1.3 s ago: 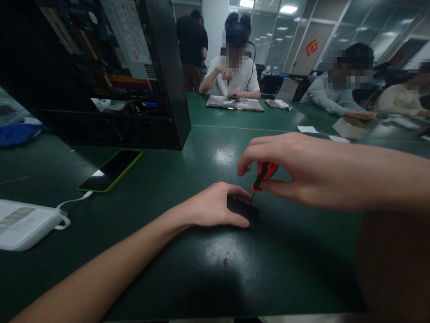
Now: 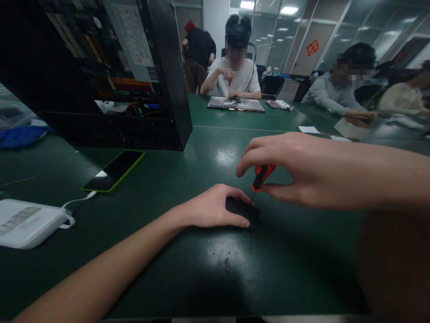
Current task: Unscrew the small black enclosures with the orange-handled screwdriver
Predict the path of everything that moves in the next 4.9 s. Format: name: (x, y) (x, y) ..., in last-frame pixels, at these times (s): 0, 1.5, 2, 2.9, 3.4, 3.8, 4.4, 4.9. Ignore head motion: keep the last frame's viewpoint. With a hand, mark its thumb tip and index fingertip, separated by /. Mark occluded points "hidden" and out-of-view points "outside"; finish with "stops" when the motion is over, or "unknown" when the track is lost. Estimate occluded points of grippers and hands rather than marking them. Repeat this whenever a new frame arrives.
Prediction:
orange-handled screwdriver: (257, 186) (249, 189) (250, 192) (251, 193) (255, 191) (255, 190) (261, 187) (287, 197)
left hand: (252, 227)/(254, 206) (242, 220)/(247, 199) (242, 221)/(245, 201) (241, 219)/(244, 201) (243, 220)/(246, 196) (243, 220)/(245, 197) (255, 223)/(256, 204) (254, 223)/(254, 201)
right hand: (257, 185)/(247, 180) (245, 183)/(246, 189) (252, 191)/(244, 197) (245, 190)/(248, 199) (254, 190)/(243, 198) (254, 189)/(243, 195) (266, 189)/(274, 196) (289, 202)/(277, 200)

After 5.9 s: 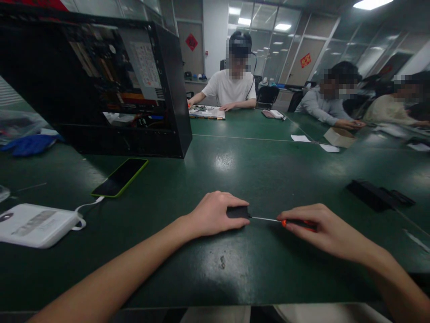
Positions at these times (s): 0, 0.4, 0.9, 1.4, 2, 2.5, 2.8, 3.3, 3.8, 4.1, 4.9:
orange-handled screwdriver: (284, 223) (285, 225) (277, 219) (266, 219) (266, 226) (255, 218) (251, 206) (247, 197) (236, 200) (248, 202) (247, 200)
black enclosure body with green circuit board: (238, 214) (239, 215) (238, 215) (237, 214) (236, 213) (229, 218) (227, 220) (227, 216) (231, 217) (235, 220) (237, 215)
flat black enclosure lid: (237, 211) (238, 210) (238, 210) (238, 210) (238, 209) (231, 210) (229, 212) (229, 208) (232, 210) (235, 214) (239, 210)
left hand: (249, 223)/(251, 206) (249, 222)/(251, 205) (248, 223)/(250, 205) (249, 224)/(250, 206) (249, 223)/(248, 205) (231, 226)/(235, 206) (226, 225)/(236, 210) (225, 219)/(237, 203) (225, 221)/(232, 204) (229, 225)/(238, 206) (232, 223)/(236, 204)
right hand: (289, 226)/(276, 221) (291, 230)/(277, 225) (280, 221)/(277, 227) (281, 225)/(270, 218) (271, 235)/(262, 227) (260, 226)/(253, 218) (257, 213)/(249, 208) (253, 200)/(245, 197) (246, 204)/(236, 200) (249, 206)/(242, 201) (259, 203)/(247, 198)

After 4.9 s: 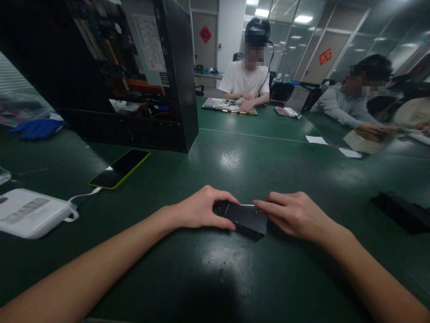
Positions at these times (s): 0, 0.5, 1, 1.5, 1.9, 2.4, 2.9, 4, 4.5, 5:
orange-handled screwdriver: (254, 205) (253, 206) (251, 208) (253, 207) (255, 208) (256, 212) (273, 194) (240, 228) stops
black enclosure body with green circuit board: (243, 225) (242, 225) (244, 229) (246, 231) (247, 233) (244, 230) (244, 230) (249, 236) outside outside
flat black enclosure lid: (244, 216) (244, 217) (247, 220) (250, 220) (252, 221) (245, 216) (228, 191) (233, 197) stops
left hand: (235, 232)/(241, 209) (234, 233)/(241, 208) (237, 236)/(242, 210) (242, 238)/(248, 209) (245, 237)/(250, 211) (241, 222)/(250, 211) (225, 183)/(227, 186) (224, 188)/(227, 189) (229, 195)/(231, 193) (227, 193)/(228, 193)
right hand: (267, 212)/(254, 204) (268, 213)/(255, 206) (264, 214)/(250, 210) (266, 212)/(254, 210) (270, 212)/(258, 210) (270, 215)/(258, 213) (276, 198)/(270, 195) (263, 246)/(255, 221) outside outside

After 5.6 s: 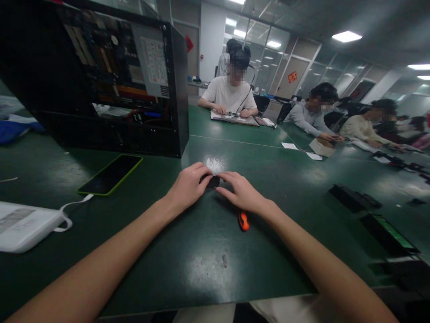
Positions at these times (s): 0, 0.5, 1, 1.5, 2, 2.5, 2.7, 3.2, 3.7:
flat black enclosure lid: (214, 181) (236, 192) (415, 217) (381, 219) (376, 222) (374, 222) (378, 224) (378, 224) (376, 220)
left hand: (212, 177)/(214, 179) (235, 196)/(236, 183) (242, 213)/(249, 205) (239, 211)/(245, 207) (239, 213)/(243, 210) stops
right hand: (216, 192)/(213, 179) (240, 200)/(240, 197) (401, 218)/(401, 210) (375, 218)/(381, 216) (385, 221)/(385, 219) (368, 223)/(376, 220) (374, 218)/(380, 216) (375, 213)/(371, 214) (370, 210)/(371, 212)

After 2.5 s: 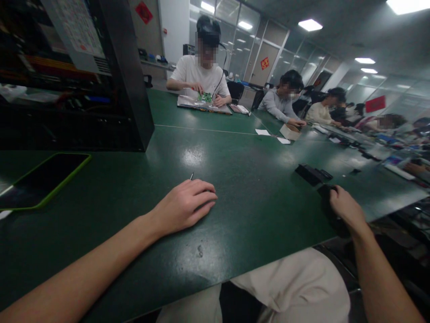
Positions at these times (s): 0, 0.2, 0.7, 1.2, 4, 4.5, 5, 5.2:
orange-handled screwdriver: (191, 178) (191, 178) (191, 178) (191, 178) (220, 172) (239, 166) (240, 171) (237, 171)
flat black enclosure lid: (327, 192) (330, 193) (330, 193) (329, 190) (339, 192) stops
small closed black enclosure: (308, 175) (308, 175) (308, 175) (308, 175) (308, 175) (308, 175) (308, 175) (208, 193)
right hand: (323, 194)/(329, 190) (327, 189)/(331, 186) (328, 185)/(325, 186) (325, 183)/(325, 184) (212, 194)/(211, 185) (251, 157)/(243, 156) stops

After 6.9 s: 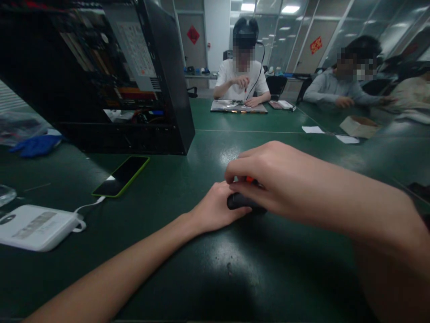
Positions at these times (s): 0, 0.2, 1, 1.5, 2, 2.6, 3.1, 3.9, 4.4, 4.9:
orange-handled screwdriver: (249, 182) (250, 187) (253, 180) (258, 188) (268, 180) (266, 173) (262, 168) (268, 178) (264, 176) (268, 173)
small closed black enclosure: (243, 202) (241, 203) (248, 206) stops
left hand: (251, 210)/(252, 195) (255, 208)/(256, 197) (257, 214)/(258, 196) stops
right hand: (242, 192)/(240, 196) (242, 191)/(242, 194) (242, 187)/(246, 193) (262, 184)/(260, 192) (270, 173)/(266, 176) (256, 162)/(261, 165) (243, 151)/(260, 154) (263, 172)/(259, 170) (267, 172)/(248, 168) (262, 169)/(257, 171)

